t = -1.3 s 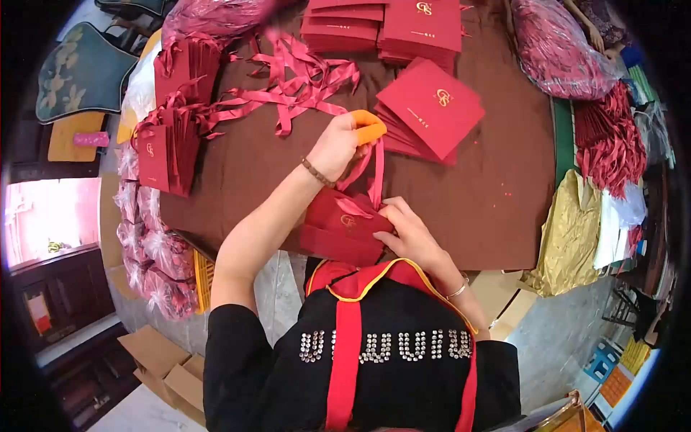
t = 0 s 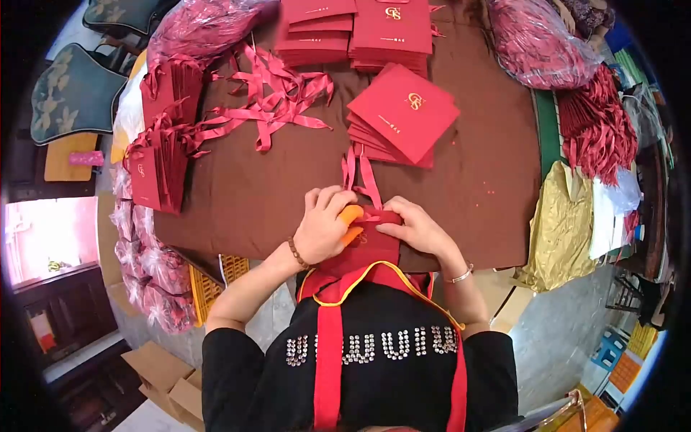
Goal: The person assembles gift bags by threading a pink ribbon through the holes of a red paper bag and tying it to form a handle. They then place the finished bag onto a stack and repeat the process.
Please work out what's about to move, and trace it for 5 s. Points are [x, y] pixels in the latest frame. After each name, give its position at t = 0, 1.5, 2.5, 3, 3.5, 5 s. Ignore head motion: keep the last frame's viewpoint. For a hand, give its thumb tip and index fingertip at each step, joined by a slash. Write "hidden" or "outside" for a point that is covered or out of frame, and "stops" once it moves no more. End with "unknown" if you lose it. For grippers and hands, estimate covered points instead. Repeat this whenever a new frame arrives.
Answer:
red paper gift bag with ribbon handles: [363, 242] [358, 241] [354, 243] [350, 238] [350, 242] [341, 248]
left hand: [354, 226]/[358, 212] [341, 180]/[331, 180] [340, 220]/[341, 214] [322, 190]/[325, 174] [334, 199]/[339, 177] [347, 190]/[350, 185]
right hand: [381, 230]/[384, 216] [384, 234]/[388, 223] [379, 229]/[381, 212] [370, 227]/[372, 223] [374, 225]/[377, 223] [363, 220]/[366, 217]

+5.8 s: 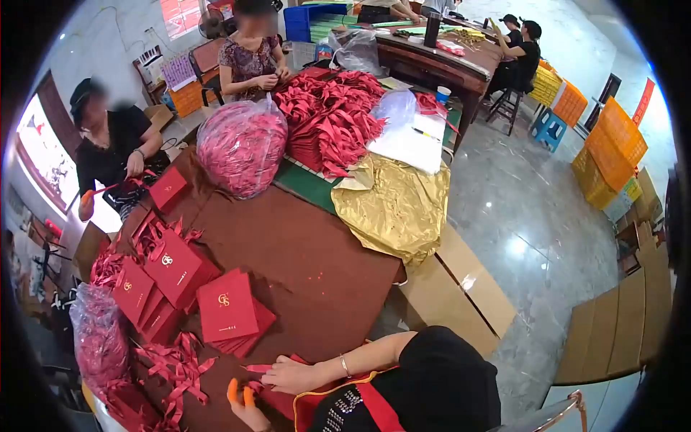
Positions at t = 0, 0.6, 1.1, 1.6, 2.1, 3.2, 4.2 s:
red paper gift bag with ribbon handles: [281, 396] [261, 415] [250, 422] [240, 427] outside outside outside
red paper gift bag with gold logo: [227, 307] [227, 307] [227, 307] [227, 307] [227, 307] [226, 311] [290, 369]
left hand: [253, 384]/[240, 374] [280, 422]/[265, 414] outside/[196, 430] [252, 428]/[231, 414] outside [211, 328]/[204, 328] [208, 366]/[199, 359]
right hand: [276, 392]/[271, 386] [269, 399]/[255, 385] [280, 384]/[267, 373] [288, 373]/[280, 368] [287, 372]/[279, 371] [249, 307]/[248, 284] [301, 352]/[303, 346]

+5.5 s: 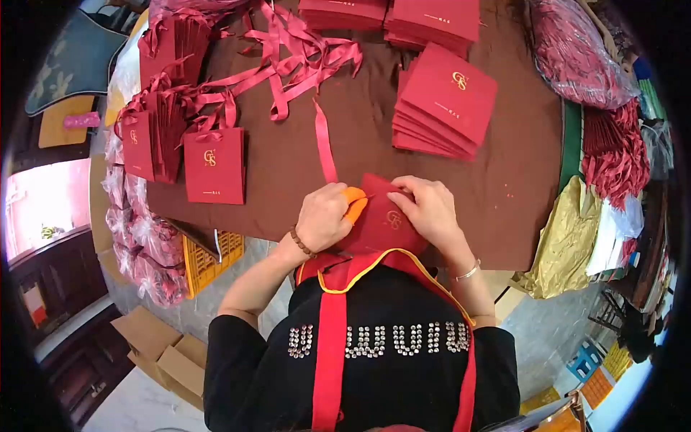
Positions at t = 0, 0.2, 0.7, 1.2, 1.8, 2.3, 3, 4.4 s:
red paper gift bag with gold logo: [384, 220] [386, 220] [387, 221] [391, 224] [396, 231] [387, 227] [388, 229] [392, 235]
pink ribbon: [325, 146] [328, 144] [332, 145] [337, 152] [341, 160] [329, 156] [338, 159] [339, 160]
left hand: [356, 203]/[356, 197] [367, 204]/[366, 197] [372, 201]/[371, 194] [379, 206]/[376, 199] [376, 220]/[376, 212] [381, 211]/[377, 208] [385, 207]/[382, 199] [381, 212]/[382, 205]
right hand: [394, 197]/[401, 189] [395, 196]/[398, 187] [399, 200]/[396, 188] [402, 204]/[396, 189] [402, 211]/[396, 198] [401, 213]/[397, 201] [405, 210]/[403, 197] [403, 215]/[399, 203]

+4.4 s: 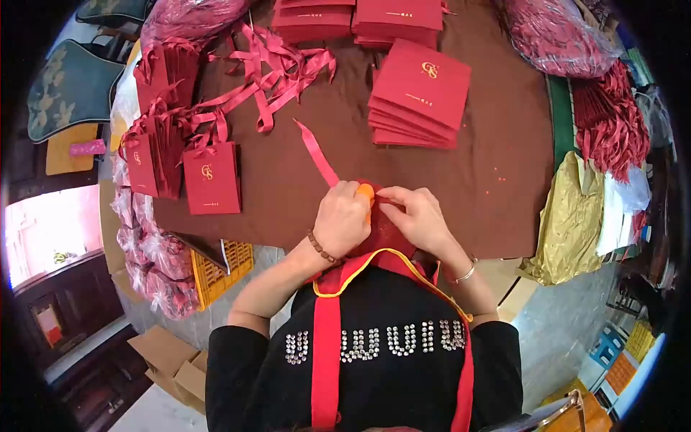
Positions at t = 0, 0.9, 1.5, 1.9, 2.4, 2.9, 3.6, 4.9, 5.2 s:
red paper gift bag with gold logo: [383, 228] [379, 233] [380, 236] [376, 236] [361, 242] [368, 233] [369, 230] [385, 235] [386, 230]
pink ribbon: [318, 158] [332, 159] [330, 154] [325, 148] [322, 153] [324, 186] [306, 186] [360, 190] [379, 186]
left hand: [365, 204]/[365, 196] [358, 201]/[367, 170] [351, 197]/[359, 176] [343, 194]/[345, 178] [332, 209]/[346, 206] [353, 179]/[359, 179] [297, 146]/[286, 130] [358, 193]/[369, 178] [364, 195]/[371, 184]
right hand: [386, 204]/[382, 193] [377, 210]/[371, 195] [374, 213]/[367, 196] [367, 219]/[359, 206] [351, 222]/[349, 215] [356, 224]/[353, 210] [362, 201]/[368, 189] [378, 201]/[382, 196] [398, 187]/[412, 171]

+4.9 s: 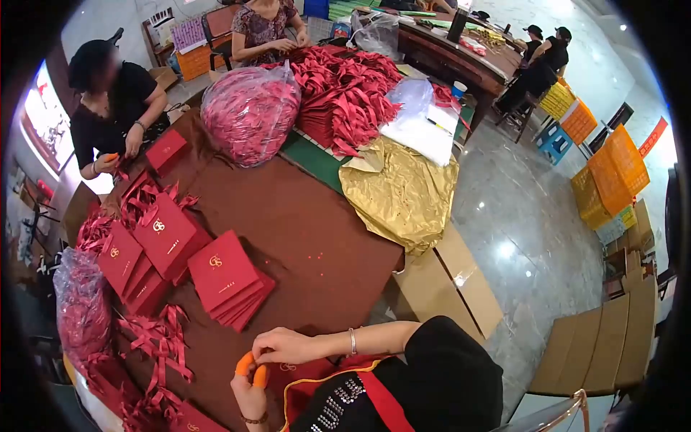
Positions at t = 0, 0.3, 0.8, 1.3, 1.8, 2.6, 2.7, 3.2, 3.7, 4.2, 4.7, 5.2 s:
red paper gift bag with gold logo: [292, 370] [291, 367] [296, 364] [295, 358] [283, 364] [290, 367] [296, 386] [298, 363] [290, 379] [278, 391] [277, 384] [285, 382]
pink ribbon: [255, 365] [258, 352] [257, 348] [253, 347] [239, 354] [240, 380] [240, 397] [257, 362] [267, 378] [263, 400] [260, 388] [267, 384]
left hand: [256, 367]/[251, 354] [259, 365]/[255, 356] [276, 358]/[273, 351] [272, 364]/[268, 358] [256, 369]/[249, 361] [278, 356]/[275, 353] [279, 358]/[276, 355] [280, 355]/[270, 341] [275, 367]/[266, 365] [259, 373]/[264, 372] [263, 379]/[266, 372] [268, 376]/[270, 371]
right hand: [260, 363]/[261, 358] [266, 343]/[261, 328] [285, 357]/[282, 349] [291, 354]/[286, 344] [291, 346]/[288, 341] [289, 347]/[289, 341] [287, 349]/[287, 344] [289, 351]/[285, 344] [285, 371]/[275, 362] [275, 383]/[277, 370] [279, 380]/[275, 370] [281, 376]/[277, 369]

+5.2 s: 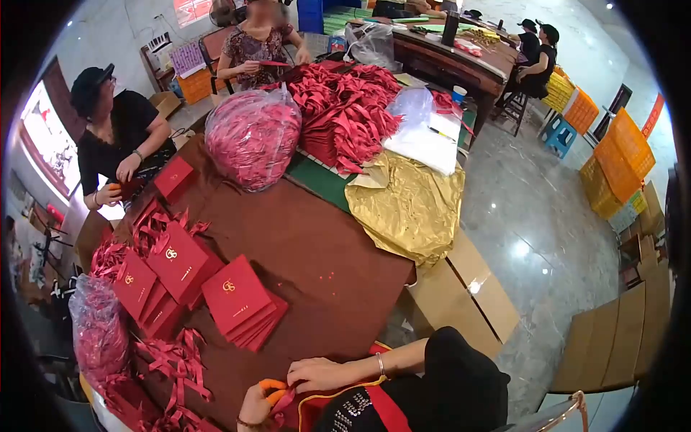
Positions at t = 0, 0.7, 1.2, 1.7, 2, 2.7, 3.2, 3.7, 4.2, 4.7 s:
red paper gift bag with gold logo: [302, 399] [303, 386] [302, 402] [298, 400] [294, 404] [280, 398] [280, 384] stops
pink ribbon: [284, 402] [283, 385] [279, 396] [281, 408] [278, 406] [251, 372] [261, 360] stops
pink ribbon: hidden hidden hidden hidden hidden hidden hidden [230, 387] [270, 397] [271, 415]
left hand: [286, 394]/[287, 389] [284, 390]/[289, 388] [284, 384]/[285, 381] [271, 376]/[275, 379] [265, 368]/[268, 368] [250, 383]/[244, 367] [255, 384]/[241, 376] [224, 403]/[211, 395] [276, 414]/[259, 400] [254, 398]/[252, 397]
right hand: [299, 394]/[294, 387] [301, 390]/[295, 384] [302, 382]/[295, 378] [301, 382]/[296, 379] [302, 392]/[290, 379] [290, 383]/[274, 365] [295, 334]/[294, 323] [283, 371]/[277, 366] [255, 385]/[250, 385] [267, 406]/[257, 401]

